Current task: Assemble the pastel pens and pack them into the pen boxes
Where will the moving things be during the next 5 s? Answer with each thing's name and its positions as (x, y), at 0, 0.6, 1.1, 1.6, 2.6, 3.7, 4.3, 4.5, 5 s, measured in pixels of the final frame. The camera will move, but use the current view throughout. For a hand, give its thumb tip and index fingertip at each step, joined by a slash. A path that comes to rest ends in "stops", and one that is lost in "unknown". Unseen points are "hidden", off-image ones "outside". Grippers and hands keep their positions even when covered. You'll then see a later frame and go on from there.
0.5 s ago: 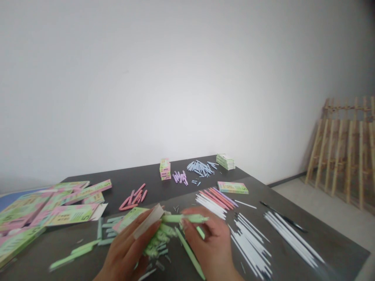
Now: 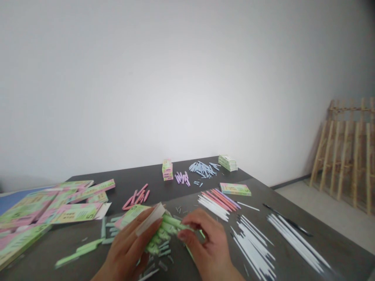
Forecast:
pink and green pen box: (139, 219) (138, 217) (138, 217) (139, 218) (130, 216) (131, 216) (132, 217) (134, 217) (137, 218)
left hand: (141, 244)/(160, 223) (142, 242)/(158, 224) (138, 244)/(158, 225) (140, 244)/(161, 224) (150, 236)/(165, 223) (148, 238)/(166, 223) (149, 240)/(166, 224) (152, 241)/(169, 225) (155, 244)/(172, 228)
right hand: (181, 231)/(181, 227) (186, 239)/(178, 232) (188, 247)/(176, 242) (182, 237)/(174, 229) (180, 227)/(174, 209) (179, 224)/(169, 215) (177, 237)/(169, 214) (170, 245)/(168, 213) (173, 235)/(171, 220)

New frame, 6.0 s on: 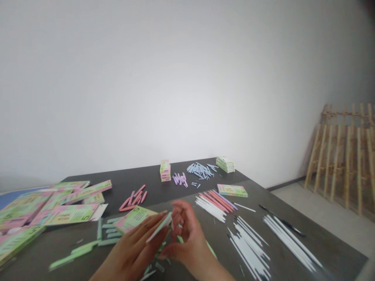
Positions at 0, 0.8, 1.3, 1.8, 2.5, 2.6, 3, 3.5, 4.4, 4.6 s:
pink and green pen box: (139, 221) (141, 222) (142, 226) (154, 233) (156, 237) (159, 237) (154, 236) (159, 235) (152, 233) (153, 231)
left hand: (155, 247)/(172, 228) (146, 245)/(172, 230) (147, 245)/(170, 227) (162, 242)/(169, 217) (148, 240)/(166, 218) (148, 243)/(168, 219) (149, 237)/(164, 218) (149, 242)/(170, 215) (149, 231)/(157, 196) (150, 230)/(157, 196)
right hand: (156, 260)/(172, 206) (162, 243)/(167, 215) (167, 239)/(168, 215) (148, 270)/(177, 202) (169, 239)/(166, 213) (172, 239)/(167, 214) (165, 245)/(166, 216) (169, 234)/(164, 222) (168, 246)/(158, 224) (171, 237)/(170, 212)

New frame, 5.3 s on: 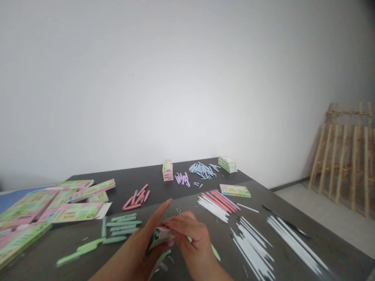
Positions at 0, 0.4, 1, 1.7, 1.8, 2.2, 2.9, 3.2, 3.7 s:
pink and green pen box: (158, 238) (159, 239) (156, 239) (162, 232) (162, 228) (165, 224) (164, 222) (164, 226) (157, 244)
left hand: (162, 241)/(167, 204) (163, 244)/(170, 204) (159, 235)/(160, 198) (161, 235)/(167, 206) (160, 238)/(164, 214) (152, 236)/(164, 224) (158, 229)/(163, 206) (155, 235)/(166, 209) (167, 262)/(184, 235)
right hand: (173, 231)/(164, 225) (172, 229)/(161, 227) (170, 240)/(158, 222) (169, 238)/(167, 220) (174, 232)/(173, 217) (175, 232)/(176, 216) (179, 227)/(178, 215) (176, 231)/(172, 219) unknown

